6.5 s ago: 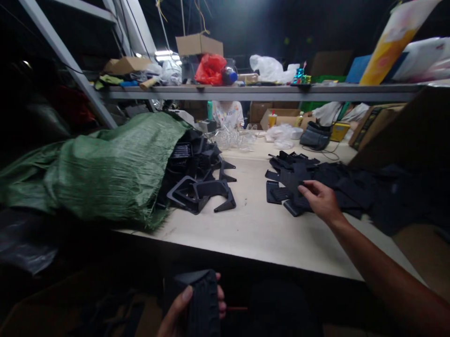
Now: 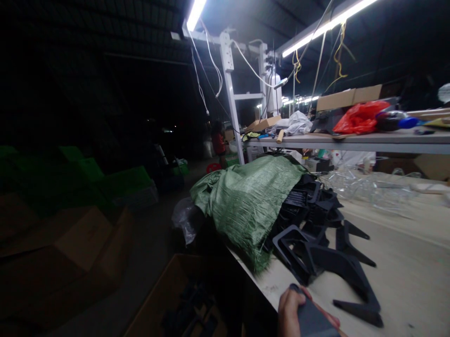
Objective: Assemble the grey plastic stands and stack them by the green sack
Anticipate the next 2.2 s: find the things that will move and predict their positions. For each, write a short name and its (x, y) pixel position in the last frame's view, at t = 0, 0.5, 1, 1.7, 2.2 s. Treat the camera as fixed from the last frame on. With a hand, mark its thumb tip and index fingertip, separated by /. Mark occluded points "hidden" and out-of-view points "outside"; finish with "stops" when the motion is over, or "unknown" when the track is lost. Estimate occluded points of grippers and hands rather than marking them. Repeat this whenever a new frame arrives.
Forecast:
ribbed grey plastic stand base: (301, 300) (298, 296) (297, 298) (299, 313) (288, 310)
grey plastic plate with curved lip: (316, 321) (314, 322) outside outside outside
left hand: (301, 293)/(300, 301) (301, 291)/(303, 298) (294, 287)/(299, 291) (300, 299)/(304, 301) (289, 298)/(291, 300)

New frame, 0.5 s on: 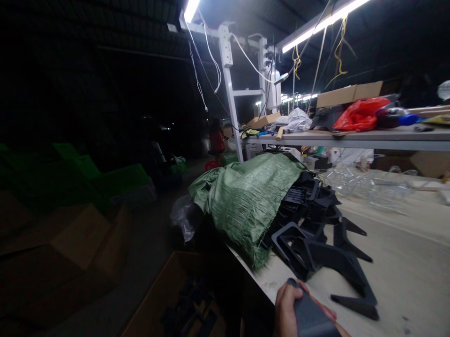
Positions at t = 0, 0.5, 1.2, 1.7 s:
ribbed grey plastic stand base: (297, 292) (296, 294) (298, 309) (287, 305)
grey plastic plate with curved lip: (313, 317) (319, 334) outside outside
left hand: (300, 287)/(302, 294) (293, 283)/(298, 287) (299, 294)/(303, 297) (288, 294)/(290, 295)

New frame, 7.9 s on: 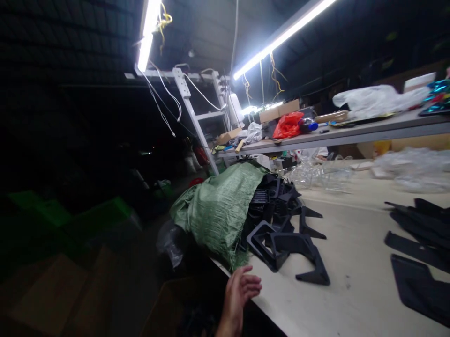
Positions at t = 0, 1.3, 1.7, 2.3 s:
ribbed grey plastic stand base: (262, 197) (262, 197) (261, 199) (279, 213)
left hand: (243, 267)/(250, 270) (260, 194)/(267, 194) (263, 199)/(270, 199) (280, 218)/(284, 227)

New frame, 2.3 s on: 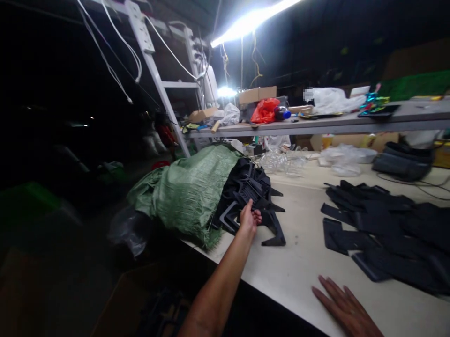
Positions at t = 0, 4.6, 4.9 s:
ribbed grey plastic stand base: (251, 193) (252, 282) (250, 279)
grey plastic plate with curved lip: hidden (285, 270) (265, 274)
left hand: (251, 197)/(254, 205) (227, 255)/(255, 255) (233, 250)/(261, 249)
right hand: (341, 332)/(317, 292) (297, 301)/(289, 266) (265, 295)/(262, 262)

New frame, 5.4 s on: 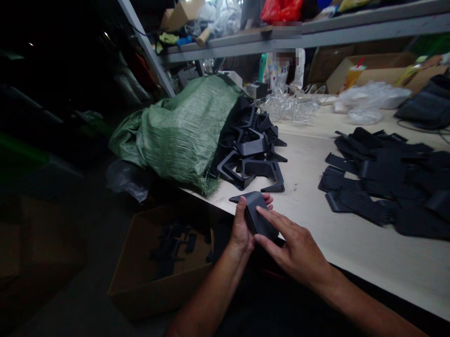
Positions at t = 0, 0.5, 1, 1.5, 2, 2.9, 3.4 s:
ribbed grey plastic stand base: (250, 217) (259, 212) (260, 222) (264, 235) (283, 245) (274, 214) (285, 220)
grey plastic plate with curved lip: (262, 216) (274, 234) (275, 235) (278, 235) (303, 254) (275, 237) (292, 238)
left hand: (240, 195)/(264, 197) (248, 191)/(263, 193) (261, 196)/(266, 205) (280, 219)/(263, 228) (284, 232)/(269, 240) (263, 203)/(276, 210) (280, 205)/(287, 206)
right hand: (261, 236)/(258, 208) (270, 221)/(265, 216) (272, 232)/(272, 231) unknown

